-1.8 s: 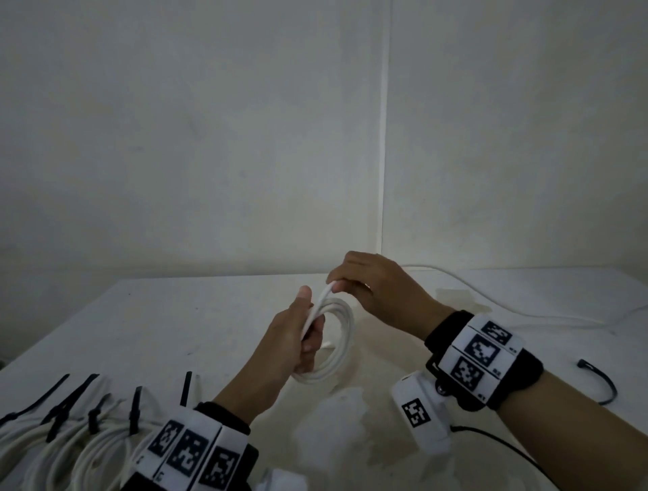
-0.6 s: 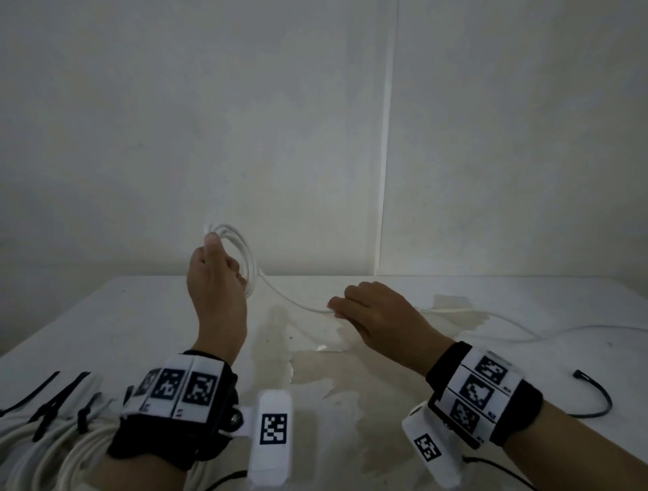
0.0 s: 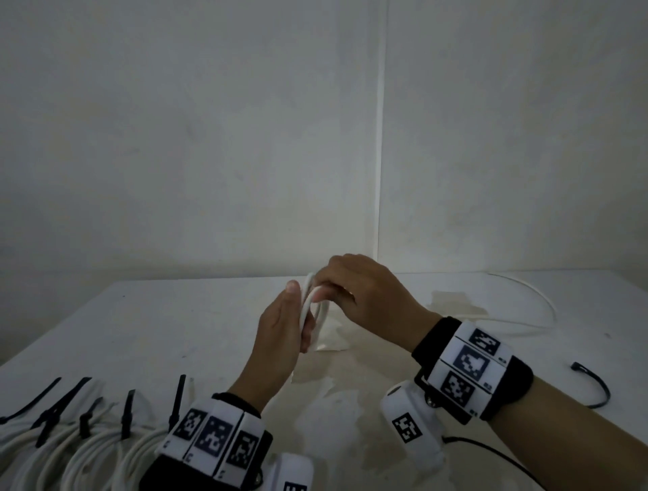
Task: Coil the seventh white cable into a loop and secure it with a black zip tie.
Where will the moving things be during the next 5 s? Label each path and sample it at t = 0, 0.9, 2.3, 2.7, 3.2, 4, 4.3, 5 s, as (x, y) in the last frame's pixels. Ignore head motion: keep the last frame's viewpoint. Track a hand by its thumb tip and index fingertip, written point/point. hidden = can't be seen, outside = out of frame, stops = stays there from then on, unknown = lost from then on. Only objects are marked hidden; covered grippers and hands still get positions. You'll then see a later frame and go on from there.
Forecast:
white cable: (315, 312) (318, 303) (292, 287) (231, 274) (271, 281) (331, 355) (322, 327) (302, 298)
left hand: (293, 281)/(314, 318) (279, 253)/(281, 297) (238, 247)/(255, 278) (170, 243)/(189, 270) (264, 268)/(279, 290) (327, 302)/(314, 348) (290, 278)/(297, 323) (245, 252)/(271, 292)
right hand: (311, 281)/(317, 283) (337, 256)/(318, 282) (359, 284)/(347, 280) (327, 328)/(314, 309) (281, 340)/(281, 343) (321, 299)/(318, 296) (330, 267)/(315, 264) (337, 257)/(314, 288)

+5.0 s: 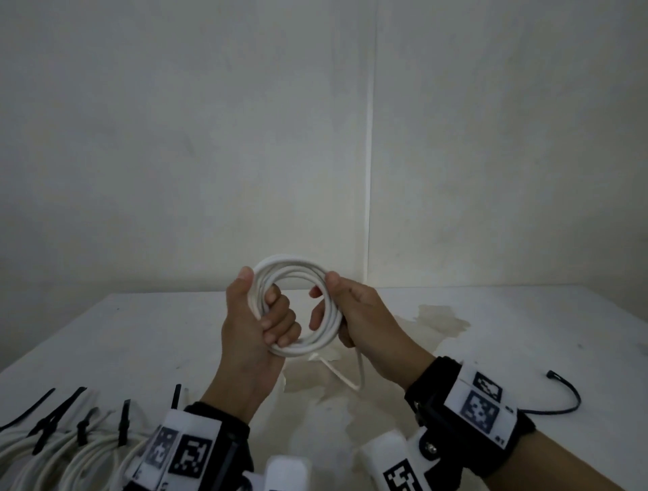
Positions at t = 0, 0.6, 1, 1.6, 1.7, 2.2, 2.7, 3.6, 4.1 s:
white cable: (298, 306) (310, 322) (320, 334) (325, 331) (326, 330) (320, 313) (321, 319) (203, 271) (298, 328)
left hand: (246, 264)/(270, 300) (268, 295)/(307, 311) (298, 270)/(303, 314) (295, 273)/(307, 313) (295, 274)/(311, 311) (280, 267)/(294, 314) (292, 278)/(292, 315) (163, 249)/(180, 273) (262, 293)/(306, 340)
right hand: (329, 269)/(308, 297) (333, 279)/(326, 308) (327, 275)/(328, 310) (332, 282)/(328, 308) (335, 280)/(331, 305) (342, 270)/(325, 296) (355, 275)/(327, 304) (327, 359)/(308, 318) (306, 327)/(295, 332)

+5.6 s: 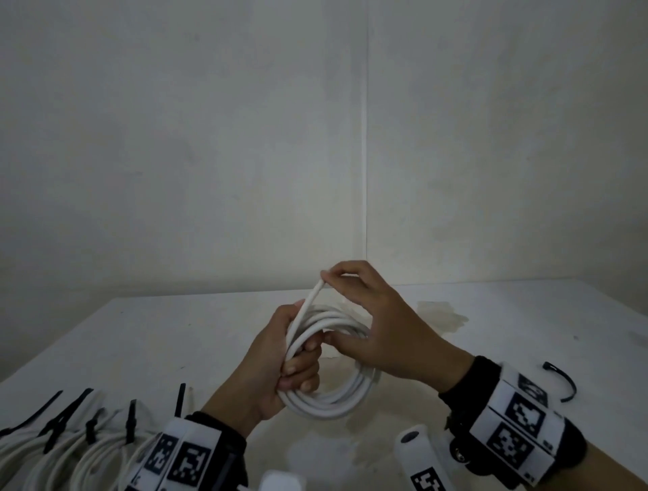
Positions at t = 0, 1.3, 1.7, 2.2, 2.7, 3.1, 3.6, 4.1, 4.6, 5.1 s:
white cable: (329, 358) (343, 356) (350, 356) (352, 357) (366, 350) (393, 360) (433, 368) (470, 371) (470, 363) (453, 357)
black zip tie: (572, 385) (572, 385) (572, 385) (572, 385) (572, 385) (572, 385) (572, 385) (572, 385) (572, 385) (552, 382)
left hand: (304, 304)/(309, 352) (299, 294)/(337, 299) (326, 296)/(349, 299) (340, 300)/(353, 307) (351, 299)/(351, 299) (394, 305)/(391, 316) (421, 306)/(426, 334) (455, 305)/(460, 329) (452, 310)/(457, 329) (433, 308)/(438, 328)
right hand: (322, 332)/(317, 272) (339, 306)/(330, 313) (353, 276)/(360, 321) (362, 282)/(362, 320) (379, 284)/(376, 316) (404, 285)/(391, 317) (430, 290)/(438, 325) (468, 293)/(461, 315) (528, 306)/(512, 325) (560, 389)/(570, 391)

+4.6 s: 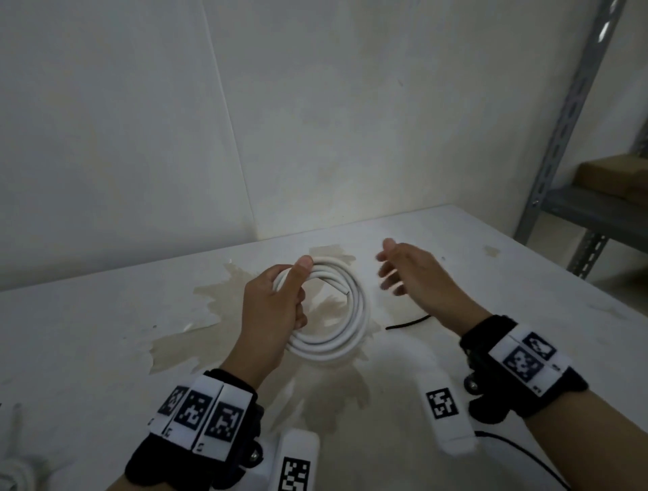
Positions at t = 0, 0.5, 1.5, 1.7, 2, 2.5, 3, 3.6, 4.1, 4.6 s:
white cable: (325, 309) (311, 305) (237, 310) (234, 318) (227, 330) (215, 327) (218, 328) (216, 337) (213, 350) (206, 356)
black zip tie: (415, 322) (417, 304) (245, 310) (238, 321) (229, 334) (176, 308) (164, 299) (169, 295) (161, 291) (174, 317)
left hand: (305, 257)/(312, 276) (288, 257)/(295, 278) (208, 270)/(221, 278) (206, 276)/(221, 288) (203, 273)/(209, 305) (178, 272)/(198, 281) (179, 271)/(202, 262) (177, 272)/(203, 273) (181, 280)/(206, 281) (183, 289)/(197, 287)
right hand: (383, 240)/(373, 261) (424, 309)/(430, 310) (248, 285)/(272, 285) (237, 292)/(255, 286) (232, 304)/(257, 297) (210, 320)/(190, 314) (186, 307)/(189, 333) (202, 289)/(203, 326) (191, 285)/(194, 319) (194, 267)/(187, 278)

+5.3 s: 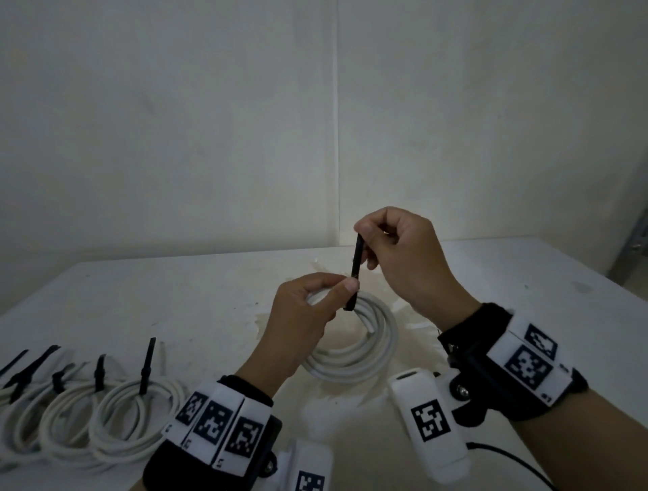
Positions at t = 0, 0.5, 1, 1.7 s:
white cable: (350, 337) (352, 332) (329, 329) (271, 344)
black zip tie: (355, 271) (359, 260) (323, 261) (262, 277)
left hand: (352, 277)/(357, 285) (357, 273)/(362, 282) (313, 262)/(324, 269) (241, 286)/(257, 305)
right hand: (358, 221)/(355, 232) (349, 234)/(356, 245) (348, 273)/(325, 298) (280, 277)/(277, 305)

